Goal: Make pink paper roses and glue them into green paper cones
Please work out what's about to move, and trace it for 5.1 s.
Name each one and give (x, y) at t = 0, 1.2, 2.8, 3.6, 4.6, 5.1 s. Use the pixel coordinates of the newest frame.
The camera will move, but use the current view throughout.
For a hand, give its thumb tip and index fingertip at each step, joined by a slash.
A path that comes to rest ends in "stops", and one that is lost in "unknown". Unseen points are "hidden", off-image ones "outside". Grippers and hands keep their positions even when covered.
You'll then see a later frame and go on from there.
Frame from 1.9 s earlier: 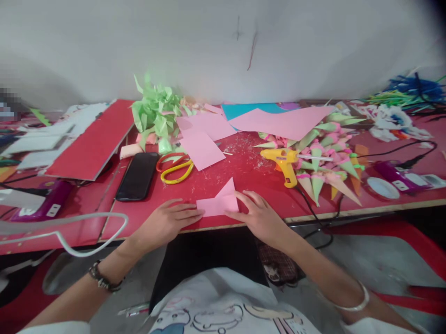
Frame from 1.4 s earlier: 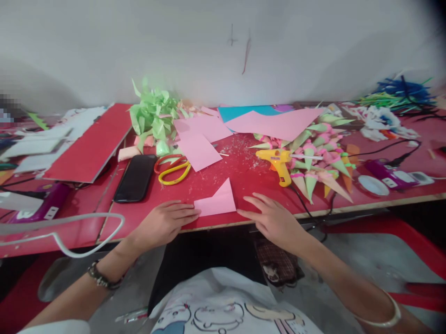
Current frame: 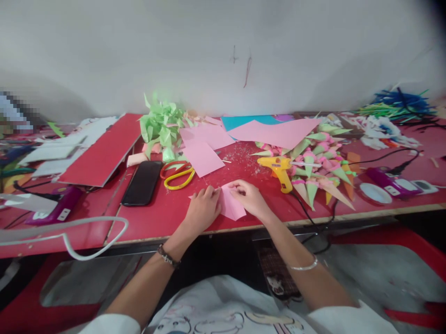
pink paper being folded into a rose: (230, 203) (225, 205) (209, 199) (224, 216) (221, 205) (221, 206)
narrow pink paper strip: hidden (239, 198) hidden (172, 125) stops
right hand: (231, 190)/(229, 188) (244, 209)/(238, 208) (220, 209)/(217, 189) (229, 206)/(226, 211) (233, 201)/(237, 210) (234, 199)/(237, 208)

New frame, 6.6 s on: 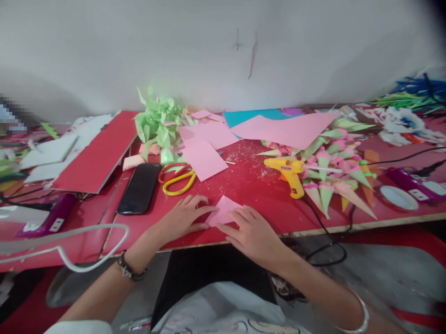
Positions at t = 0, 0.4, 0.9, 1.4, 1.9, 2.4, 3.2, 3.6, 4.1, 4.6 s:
pink paper being folded into a rose: (224, 211) (227, 213) (225, 213) (233, 198) (228, 214) (229, 204) (212, 198) (226, 207) (221, 193) (215, 191)
left hand: (208, 225)/(218, 210) (204, 224)/(216, 210) (204, 226)/(213, 201) (226, 202)/(226, 199) (209, 199)/(205, 203) (178, 195)/(178, 195) (207, 208)/(208, 210) (202, 205)/(200, 219) (195, 203)/(200, 208) (208, 200)/(206, 196)
right hand: (228, 234)/(218, 226) (259, 230)/(252, 221) (242, 220)/(235, 211) (236, 199)/(235, 202) (241, 199)/(241, 206) (248, 194)/(248, 202) (213, 224)/(221, 185) (248, 192)/(241, 175) (240, 204)/(237, 208) (236, 198)/(239, 185)

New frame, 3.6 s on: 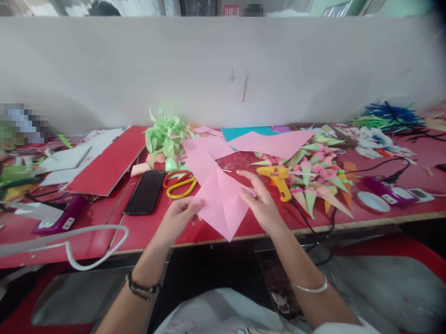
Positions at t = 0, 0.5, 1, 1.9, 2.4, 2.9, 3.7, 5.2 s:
pink paper being folded into a rose: (224, 203) (219, 191) (214, 191) (214, 187) (207, 167) (208, 173) (207, 174) (212, 172)
left hand: (203, 202)/(201, 215) (198, 199)/(201, 205) (208, 198)/(207, 196) (212, 198)/(212, 202) (210, 179)/(210, 179) (209, 176)/(207, 184) (208, 174)/(208, 183) (206, 175)/(201, 185)
right hand: (241, 190)/(235, 177) (235, 201)/(233, 205) (232, 196)/(234, 186) (219, 194)/(219, 203) (210, 173)/(208, 177) (210, 177)/(209, 177) (210, 175)/(211, 177) (213, 172)/(215, 185)

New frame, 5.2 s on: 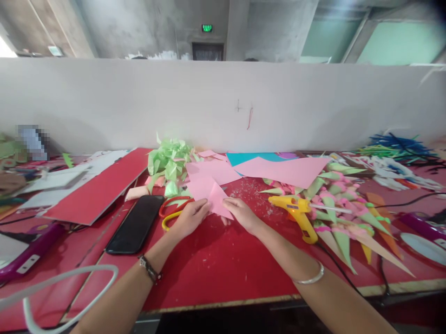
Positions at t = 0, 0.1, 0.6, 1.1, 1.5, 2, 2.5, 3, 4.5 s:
left hand: (212, 204)/(205, 216) (210, 202)/(203, 215) (205, 199)/(200, 213) (210, 204)/(205, 219) (215, 206)/(208, 223) (211, 203)/(209, 219) (216, 210)/(218, 220) (221, 211)/(221, 219) (215, 205)/(209, 218)
right hand: (220, 201)/(222, 217) (218, 205)/(222, 222) (214, 223)/(213, 193) (216, 206)/(219, 210) (220, 202)/(220, 195) (219, 209)/(208, 207) (219, 204)/(224, 210) (217, 206)/(218, 197) (216, 203)/(217, 216)

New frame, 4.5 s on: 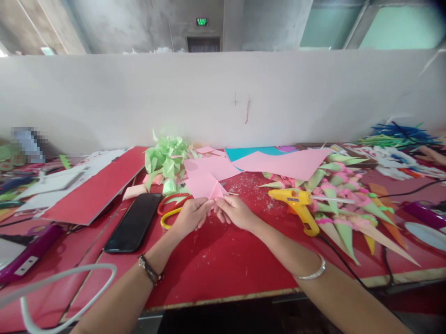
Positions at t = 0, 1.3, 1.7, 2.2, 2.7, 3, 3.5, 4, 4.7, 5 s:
pink paper being folded into a rose: (217, 193) (194, 198) (194, 196) (199, 200) (204, 205) stops
rectangular pink paper sheet: (201, 185) (205, 188) (216, 174) (249, 216) (251, 242) (244, 237) (239, 238) (238, 237) (240, 233) (240, 233)
left hand: (213, 201)/(208, 215) (190, 186)/(193, 198) (194, 190)/(196, 202) (206, 205)/(196, 217) (237, 261)/(243, 220) (238, 262)/(242, 219) (240, 254)/(237, 209) (240, 256)/(237, 212) (238, 268)/(237, 225) (236, 267)/(240, 234)
right hand: (214, 199)/(216, 212) (199, 214)/(209, 190) (223, 188)/(217, 188) (265, 244)/(255, 227) (277, 259)/(270, 259) (260, 238)/(259, 243) (238, 224)/(242, 227) stops

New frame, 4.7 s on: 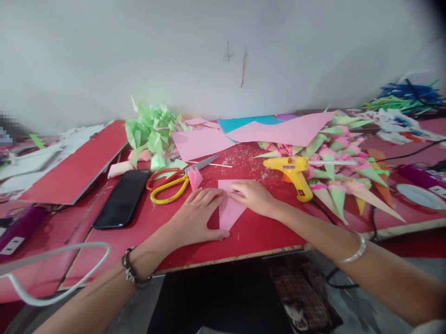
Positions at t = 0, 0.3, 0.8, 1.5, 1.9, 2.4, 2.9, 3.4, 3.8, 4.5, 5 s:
rectangular pink paper sheet: (231, 203) (231, 203) (235, 201) (237, 201) (237, 201) (235, 199) (240, 201) (228, 235) (229, 229) (227, 219) (227, 220)
left hand: (229, 235)/(229, 196) (227, 234)/(232, 204) (225, 237)/(233, 207) (223, 239)/(236, 214) (220, 246)/(233, 230) (224, 249)/(213, 247) (210, 207)/(216, 207) (210, 237)/(220, 230) (209, 252)/(212, 248) (205, 236)/(196, 247) (200, 251)/(224, 244)
right hand: (228, 193)/(236, 199) (230, 193)/(236, 197) (242, 229)/(230, 226) (262, 216)/(252, 206) (262, 212)/(260, 198) (259, 201)/(259, 203) (249, 226)/(242, 197) (247, 235)/(233, 232) (245, 239)/(237, 237) (236, 225)/(249, 230) (236, 224)/(247, 229)

